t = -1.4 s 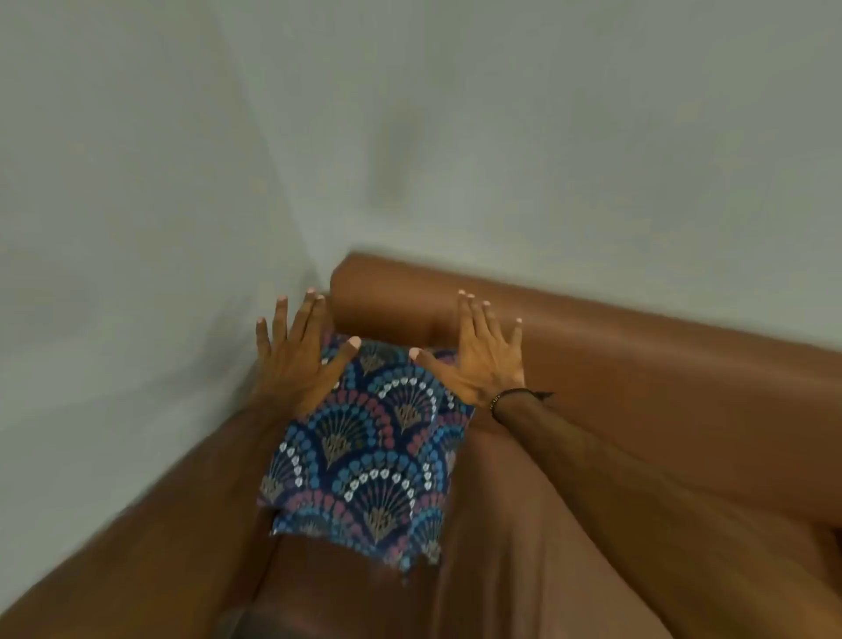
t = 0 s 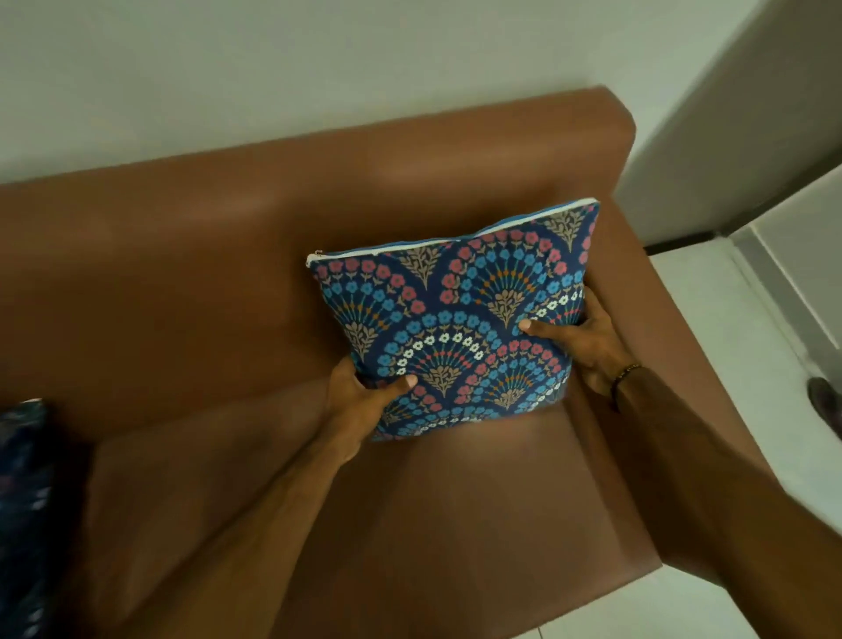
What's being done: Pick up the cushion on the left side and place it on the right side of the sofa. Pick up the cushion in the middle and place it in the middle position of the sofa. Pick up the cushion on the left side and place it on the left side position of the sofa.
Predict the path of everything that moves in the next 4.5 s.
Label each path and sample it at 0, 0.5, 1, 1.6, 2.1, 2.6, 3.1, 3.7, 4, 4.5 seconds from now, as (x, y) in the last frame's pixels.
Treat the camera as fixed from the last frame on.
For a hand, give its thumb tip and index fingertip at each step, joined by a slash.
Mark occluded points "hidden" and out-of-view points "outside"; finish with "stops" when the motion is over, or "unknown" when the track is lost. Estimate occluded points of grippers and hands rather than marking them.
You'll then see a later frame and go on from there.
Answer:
blue fan-patterned cushion: (458, 323) outside stops
blue fan-patterned cushion: (21, 514) (21, 514) outside (5, 463) (250, 386) (296, 368) (296, 368) (296, 368) (296, 368) (256, 384)
left hand: (417, 384)/(385, 350) (352, 404)/(328, 371) outside outside (91, 499)/(66, 455) outside outside outside outside (123, 486)/(44, 422)

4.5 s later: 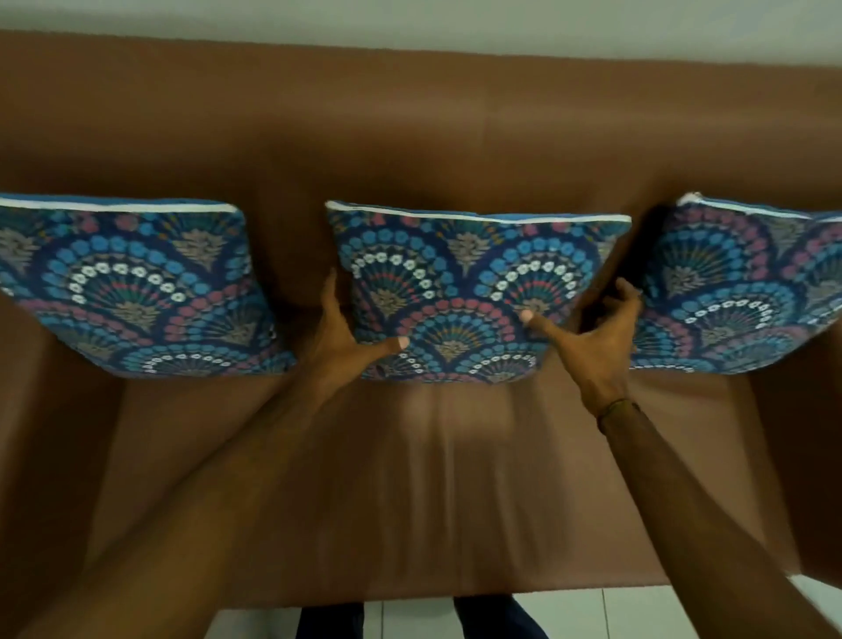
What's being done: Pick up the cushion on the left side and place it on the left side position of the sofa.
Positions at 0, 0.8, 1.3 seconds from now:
blue fan-patterned cushion: (739, 290) (739, 290) (725, 280)
blue fan-patterned cushion: (467, 295) (432, 288) (432, 288)
left hand: (412, 339)/(341, 271) (551, 358)/(525, 323) (727, 322)/(659, 269)
right hand: (522, 317)/(590, 285) (638, 319)/(684, 309) (798, 303)/outside

